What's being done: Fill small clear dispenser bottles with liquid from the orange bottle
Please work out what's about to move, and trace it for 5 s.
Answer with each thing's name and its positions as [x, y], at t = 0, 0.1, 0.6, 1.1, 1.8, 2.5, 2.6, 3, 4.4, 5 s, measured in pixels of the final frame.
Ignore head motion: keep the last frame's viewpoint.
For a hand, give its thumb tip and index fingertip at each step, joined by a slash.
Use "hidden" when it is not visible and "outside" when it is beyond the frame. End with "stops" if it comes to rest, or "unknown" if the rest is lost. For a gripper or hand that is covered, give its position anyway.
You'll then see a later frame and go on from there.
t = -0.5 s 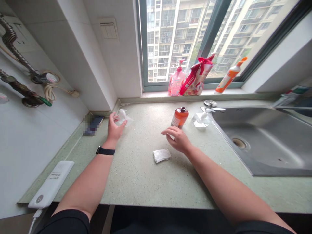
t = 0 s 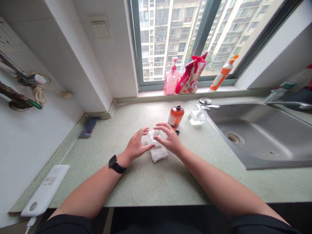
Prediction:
white pump head with tube: [153, 134] [153, 134] [155, 133] [156, 133] [155, 133] [155, 132] [155, 132] [155, 133] [165, 128] [188, 117]
left hand: [155, 146]/[149, 128] [156, 147]/[151, 129] [154, 145]/[150, 130] [154, 145]/[150, 129] [154, 145]/[150, 128] [154, 144]/[149, 127] [154, 144]/[149, 127] [155, 146]/[150, 128] [152, 144]/[149, 127] [150, 142]/[146, 126]
right hand: [153, 136]/[153, 130] [152, 136]/[153, 131] [152, 135]/[154, 132] [154, 135]/[155, 130] [155, 134]/[157, 130] [155, 134]/[157, 131] [156, 135]/[157, 132] [152, 137]/[152, 131] [161, 132]/[162, 126] [184, 120]/[187, 116]

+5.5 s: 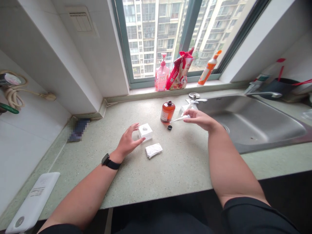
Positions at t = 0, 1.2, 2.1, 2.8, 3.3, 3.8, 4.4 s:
white pump head with tube: [184, 118] [181, 127] [180, 127] hidden hidden hidden [183, 127]
orange bottle: [168, 112] [168, 112] [168, 112] [167, 112] [166, 112] [161, 112] [156, 118]
right hand: [182, 120]/[183, 117] [181, 129]/[177, 124] [178, 129]/[176, 124] [167, 118]/[173, 108] [164, 118]/[171, 110] [161, 119]/[166, 110] [160, 124]/[161, 111]

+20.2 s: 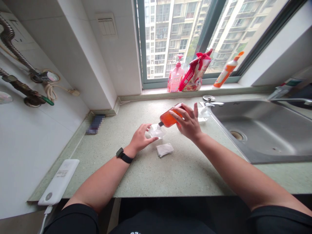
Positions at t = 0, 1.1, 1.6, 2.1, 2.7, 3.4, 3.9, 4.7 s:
right hand: [177, 119]/[169, 111] [177, 118]/[168, 112] [178, 118]/[168, 112] [178, 118]/[167, 113] [178, 117]/[165, 113] [177, 116]/[164, 113] stops

